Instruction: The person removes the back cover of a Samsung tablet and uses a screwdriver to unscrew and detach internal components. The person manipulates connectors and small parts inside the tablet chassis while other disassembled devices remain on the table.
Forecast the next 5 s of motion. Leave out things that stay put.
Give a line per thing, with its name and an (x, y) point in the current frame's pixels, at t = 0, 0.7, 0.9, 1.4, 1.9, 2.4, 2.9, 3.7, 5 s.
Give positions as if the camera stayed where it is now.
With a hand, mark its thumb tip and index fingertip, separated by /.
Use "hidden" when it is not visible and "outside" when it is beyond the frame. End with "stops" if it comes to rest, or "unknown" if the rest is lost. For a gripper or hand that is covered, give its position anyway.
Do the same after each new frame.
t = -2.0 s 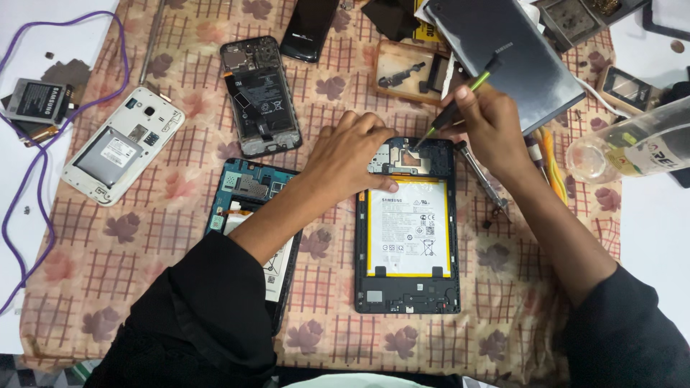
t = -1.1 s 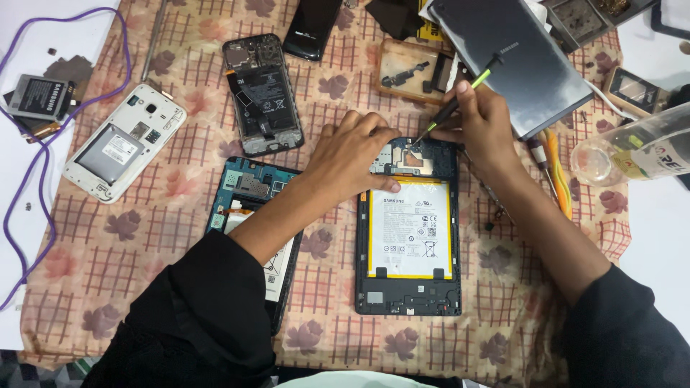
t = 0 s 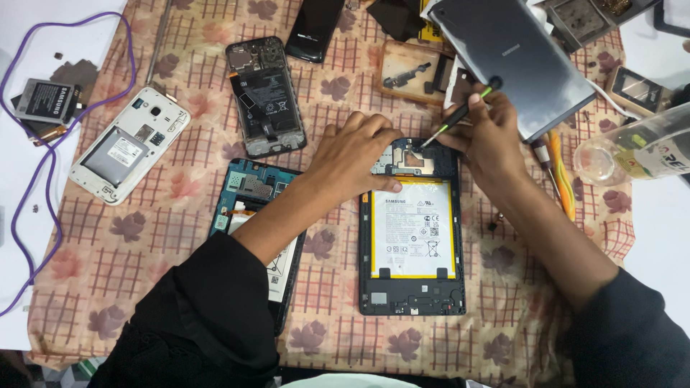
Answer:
green and black screwdriver: (461, 111) (505, 199) (486, 218) (475, 214) (450, 224) (485, 209) (443, 220) (476, 193) (486, 190)
left hand: (397, 196)/(398, 134) (396, 199)/(396, 134) (394, 200)/(396, 135) (390, 208)/(396, 133) (391, 209)/(398, 119) (381, 210)/(397, 118) (379, 210)/(398, 118) (379, 210)/(397, 123) (372, 201)/(397, 133)
right hand: (475, 94)/(476, 86) (479, 199)/(491, 189) (471, 222)/(480, 211) (457, 217)/(467, 214) (442, 224)/(449, 223) (464, 208)/(477, 203) (441, 223)/(449, 226) (454, 192)/(474, 184) (470, 198)/(509, 166)

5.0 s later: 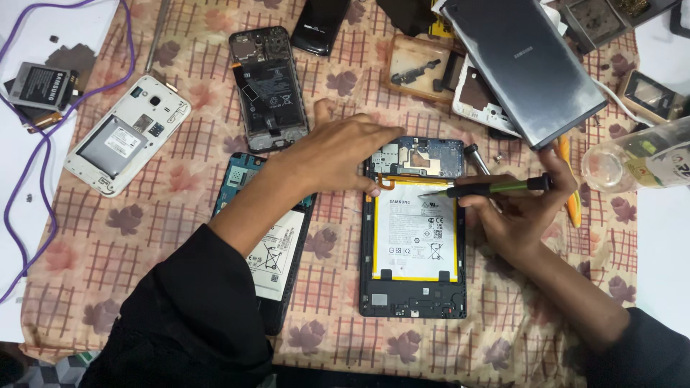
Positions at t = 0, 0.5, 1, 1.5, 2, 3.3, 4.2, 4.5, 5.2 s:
green and black screwdriver: (488, 189) (482, 198) (484, 197) (493, 187) (447, 114) (420, 129) (424, 136) (458, 128) (493, 149)
left hand: (372, 197)/(399, 128) (408, 186)/(413, 141) (407, 170)/(412, 157) (382, 156)/(386, 139) (385, 152)/(388, 136) (371, 140)/(391, 133) (370, 181)/(373, 155) (365, 173)/(364, 152) (378, 155)/(398, 137)
right hand: (471, 197)/(514, 165) (460, 207)/(524, 181) (457, 206)/(523, 179) (471, 189)/(550, 162) (427, 126)/(484, 69) (408, 145)/(440, 96) (412, 154)/(446, 112) (431, 139)/(506, 92) (469, 153)/(558, 121)

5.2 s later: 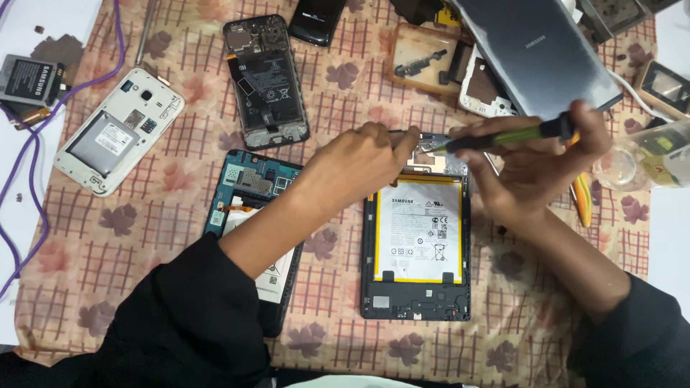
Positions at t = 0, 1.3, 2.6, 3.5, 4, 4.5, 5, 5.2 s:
green and black screwdriver: (499, 138) (443, 182) (412, 177) (411, 177) (465, 135) (438, 139) (429, 134) (432, 135)
left hand: (378, 145)/(399, 126) (395, 164)/(403, 120) (380, 171)/(389, 75) (377, 165)/(387, 62) (385, 177)/(380, 65) (397, 188)/(395, 124) stops
right hand: (473, 143)/(570, 108) (429, 172)/(420, 151) (417, 170)/(395, 159) (424, 173)/(396, 157) (439, 137)/(431, 128) (449, 161)/(434, 132) (447, 146)/(426, 117) (442, 148)/(430, 123)

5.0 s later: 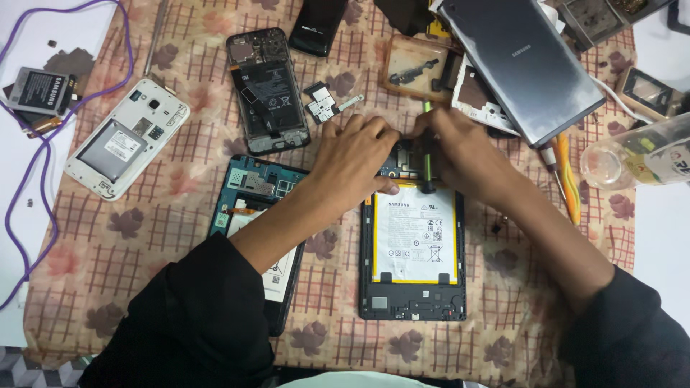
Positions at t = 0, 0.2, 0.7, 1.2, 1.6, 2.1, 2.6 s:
green and black screwdriver: (427, 142) (430, 143) (426, 157) (411, 154) (422, 156) (427, 153) (430, 145)
left hand: (394, 197)/(392, 134) (395, 196)/(393, 135) (394, 197)/(388, 138) (396, 197)/(387, 143) (393, 198)/(386, 143) (383, 213)/(392, 125) (383, 207)/(378, 127)
right hand: (445, 154)/(423, 126) (440, 156)/(428, 132) (437, 165)/(415, 150) (432, 162)/(404, 142) (437, 166)/(412, 149) (440, 162)/(417, 149) (441, 149)/(428, 137)

